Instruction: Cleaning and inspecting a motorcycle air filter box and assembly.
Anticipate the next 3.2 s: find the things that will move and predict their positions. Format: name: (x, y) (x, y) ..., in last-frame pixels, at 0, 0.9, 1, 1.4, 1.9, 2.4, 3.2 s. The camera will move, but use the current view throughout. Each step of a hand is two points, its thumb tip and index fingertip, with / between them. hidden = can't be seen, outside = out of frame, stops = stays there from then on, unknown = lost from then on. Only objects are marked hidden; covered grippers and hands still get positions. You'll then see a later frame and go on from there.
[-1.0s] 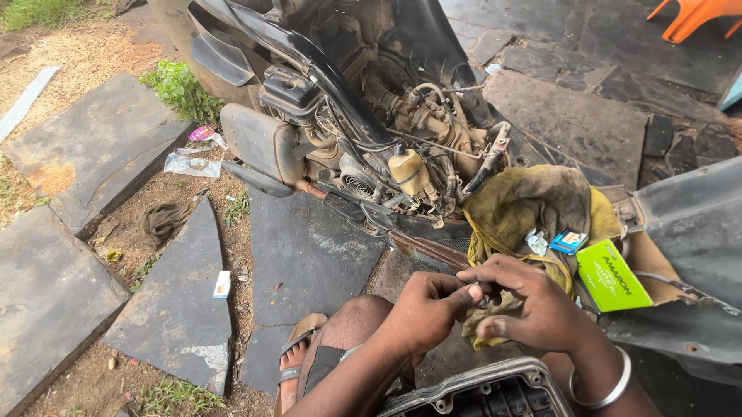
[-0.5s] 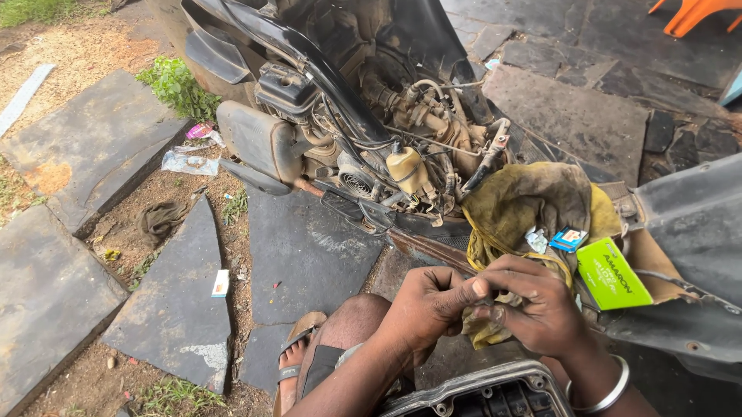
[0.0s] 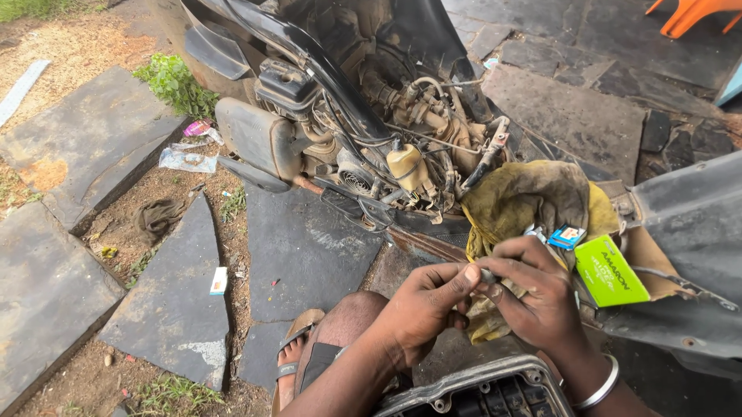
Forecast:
small metal bolt with round rubber washer: (486, 278) (502, 280) (505, 285) (487, 272) (490, 281) (497, 280) (495, 285)
left hand: (473, 269)/(484, 296) (485, 284)/(502, 290) (489, 290)/(507, 293) (480, 268)/(492, 288) (486, 282)/(482, 301) (485, 276)/(502, 292) (488, 274)/(490, 297)
right hand: (484, 281)/(480, 263) (498, 281)/(498, 264) (505, 281)/(502, 271) (495, 294)/(487, 259) (492, 299)/(483, 260) (506, 276)/(496, 266) (494, 298)/(495, 272)

